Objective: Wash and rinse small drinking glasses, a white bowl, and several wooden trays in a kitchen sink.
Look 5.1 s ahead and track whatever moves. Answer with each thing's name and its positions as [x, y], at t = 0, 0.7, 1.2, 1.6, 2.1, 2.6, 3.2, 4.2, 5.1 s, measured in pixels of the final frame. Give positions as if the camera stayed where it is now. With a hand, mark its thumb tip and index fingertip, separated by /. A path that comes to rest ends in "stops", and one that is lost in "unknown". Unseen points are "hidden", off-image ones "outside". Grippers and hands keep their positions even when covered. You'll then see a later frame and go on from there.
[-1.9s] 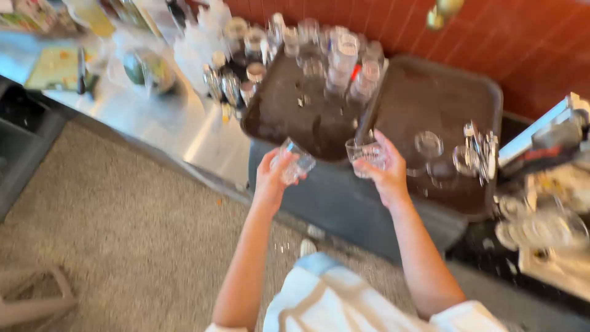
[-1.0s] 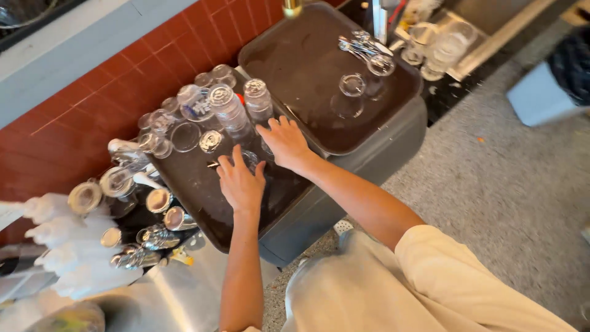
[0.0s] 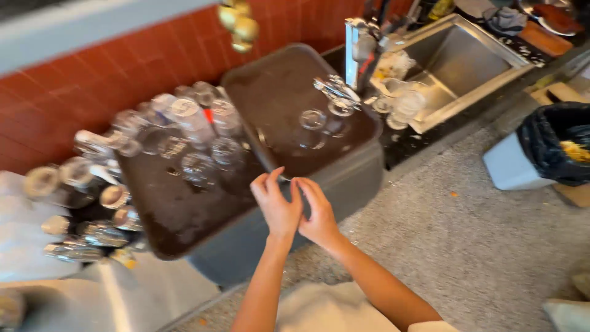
small ribbed clear glass: [406, 106] [406, 106] [406, 106] [408, 103] [419, 92] [449, 57] [433, 22] [435, 62] [435, 50]
small ribbed clear glass: [412, 97] [412, 97] [410, 96] [410, 93] [447, 56] [477, 35] [487, 34] [482, 43] [476, 48]
steel faucet lever: hidden hidden hidden hidden hidden outside [427, 4] [406, 22] [406, 22]
left hand: [293, 182]/[277, 170] [423, 146]/[409, 129] [417, 107]/[391, 99] [410, 105]/[392, 97] [427, 89]/[409, 84] [464, 56]/[442, 48] [446, 15]/[414, 3] [426, 51]/[432, 56] [448, 48]/[426, 48]
right hand: [298, 211]/[299, 181] [455, 165]/[465, 146] [409, 111]/[416, 81] [409, 109]/[402, 88] [446, 73]/[428, 57] [473, 47]/[464, 34] [477, 46]/[482, 32] [476, 43]/[473, 43] [467, 56]/[468, 47]

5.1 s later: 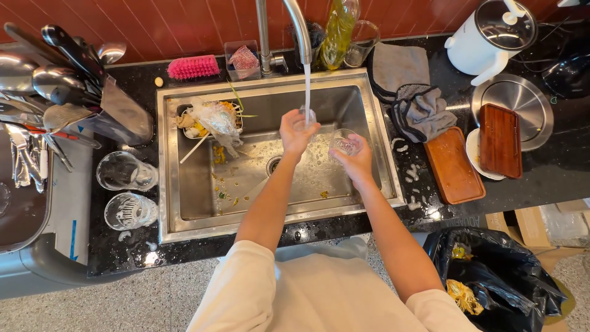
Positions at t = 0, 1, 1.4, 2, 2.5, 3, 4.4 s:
small ribbed clear glass: [304, 121] [307, 136] [303, 132] [296, 124] [257, 164] [254, 176] [268, 166]
small ribbed clear glass: [345, 146] [340, 141] [343, 143] [339, 135] [301, 123] [298, 136] [310, 131]
left hand: [318, 125]/[297, 111] [294, 121]/[316, 128] [299, 130]/[300, 115] [291, 117]/[294, 107] [272, 178]/[253, 153] [263, 192]/[251, 161] [282, 174]/[265, 147]
right hand: [331, 151]/[347, 136] [328, 148]/[343, 132] [330, 149]/[346, 134] [327, 146]/[344, 124] [306, 116]/[296, 112] [291, 129]/[292, 127] [319, 114]/[303, 124]

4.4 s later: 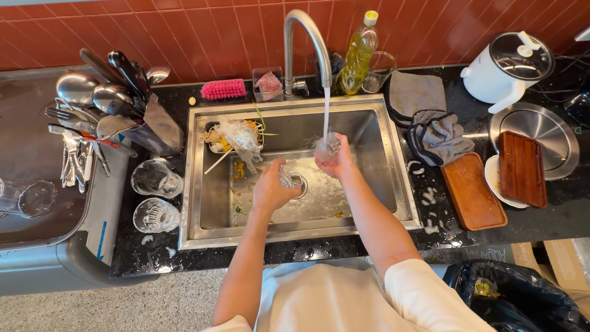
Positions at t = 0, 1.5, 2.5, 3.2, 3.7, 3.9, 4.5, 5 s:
small ribbed clear glass: [287, 179] [289, 171] [330, 147] [312, 166] [263, 191] [276, 177] [326, 144] [324, 146]
small ribbed clear glass: [327, 149] [322, 164] [363, 178] [351, 164] [319, 143] [326, 148] [363, 184] [355, 185]
left hand: [300, 188]/[285, 161] [291, 159]/[287, 157] [342, 152]/[329, 135] [306, 177]/[308, 150] [263, 201]/[264, 175] [283, 194]/[269, 166] [337, 148]/[326, 136] [334, 151]/[326, 137]
right hand: [337, 133]/[321, 143] [311, 163]/[326, 153] [352, 176]/[368, 167] [335, 172]/[355, 148] [307, 157]/[319, 131] [317, 155]/[329, 135] [367, 172]/[353, 179] [351, 177]/[352, 175]

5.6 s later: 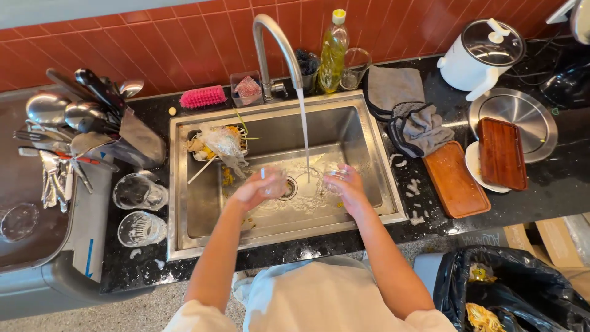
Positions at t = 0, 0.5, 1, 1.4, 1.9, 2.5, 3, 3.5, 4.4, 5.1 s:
small ribbed clear glass: [271, 183] [255, 190] [277, 162] [307, 152] [260, 193] [289, 118] [288, 100] [285, 137] [234, 234] [113, 277]
small ribbed clear glass: [336, 180] [332, 174] [305, 144] [342, 162] [339, 185] [331, 158] [329, 154] [327, 157] [286, 207] [198, 245]
left hand: [273, 178]/[279, 169] [268, 204]/[253, 185] [279, 149]/[279, 150] [315, 145]/[305, 138] [268, 216]/[266, 203] [298, 106]/[282, 95] [284, 78]/[294, 86] [284, 119]/[294, 135] [199, 225]/[220, 216] [45, 277]/[103, 253]
right hand: [327, 177]/[335, 165] [324, 187]/[327, 162] [303, 134]/[299, 136] [333, 161]/[346, 151] [332, 202]/[337, 181] [321, 171]/[331, 150] [317, 166]/[329, 143] [312, 152]/[330, 144] [288, 202]/[271, 192] [187, 254]/[190, 226]

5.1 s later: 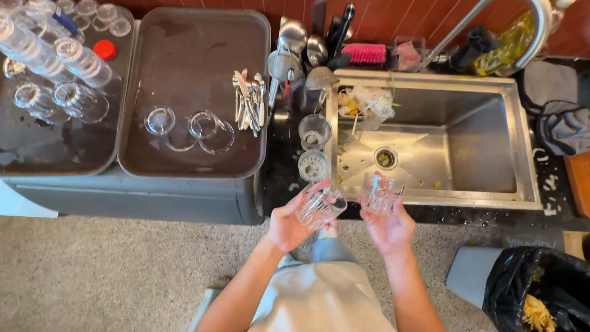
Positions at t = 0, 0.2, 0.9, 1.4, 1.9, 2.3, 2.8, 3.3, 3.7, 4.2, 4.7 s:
small ribbed clear glass: [320, 206] [301, 194] [110, 156] outside [65, 100] [48, 93] [38, 96] [38, 96] hidden hidden hidden
small ribbed clear glass: [381, 195] [364, 187] [216, 136] [53, 90] [70, 96] [64, 95] [64, 95] [64, 95] hidden hidden hidden
small ribbed clear glass: [313, 166] [313, 166] [313, 166] [313, 166] [313, 166] [313, 166] [313, 166] [313, 166] [314, 170] [369, 184] [477, 143]
left hand: [298, 193]/[328, 184] [273, 182]/[307, 183] [40, 158]/[86, 141] outside [56, 102]/[35, 80] [39, 111]/[3, 74] [121, 202]/[116, 192] [301, 204]/[289, 169] [324, 185]/[306, 158] [376, 193]/[363, 168] [470, 147]/[473, 119]
right hand: [401, 199]/[380, 177] [385, 196]/[360, 167] [207, 149]/[213, 122] [22, 103]/[19, 70] [45, 112]/[39, 77] [40, 113]/[36, 72] [115, 230]/[116, 220] [309, 222]/[318, 210] [323, 193]/[337, 168] [368, 192]/[373, 163] [485, 139]/[470, 129]

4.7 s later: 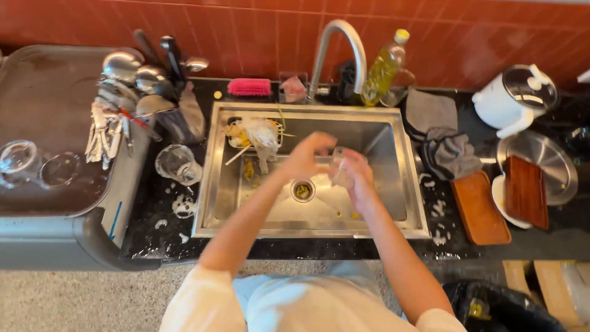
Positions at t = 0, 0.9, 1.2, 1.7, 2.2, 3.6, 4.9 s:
small ribbed clear glass: [344, 167] [341, 147] [340, 150] [347, 146] [343, 152] [350, 143] [344, 138]
left hand: [333, 171]/[333, 143] [318, 133]/[329, 117] [331, 139]/[341, 143] [344, 148]/[351, 140] [352, 142]/[348, 134] [335, 139]/[343, 144] [325, 166]/[319, 156]
right hand: [346, 163]/[340, 154] [357, 128]/[339, 136] [350, 137]/[344, 137] [352, 152]/[351, 139] [352, 142]/[337, 148] [337, 143]/[360, 126] [329, 141]/[357, 118]

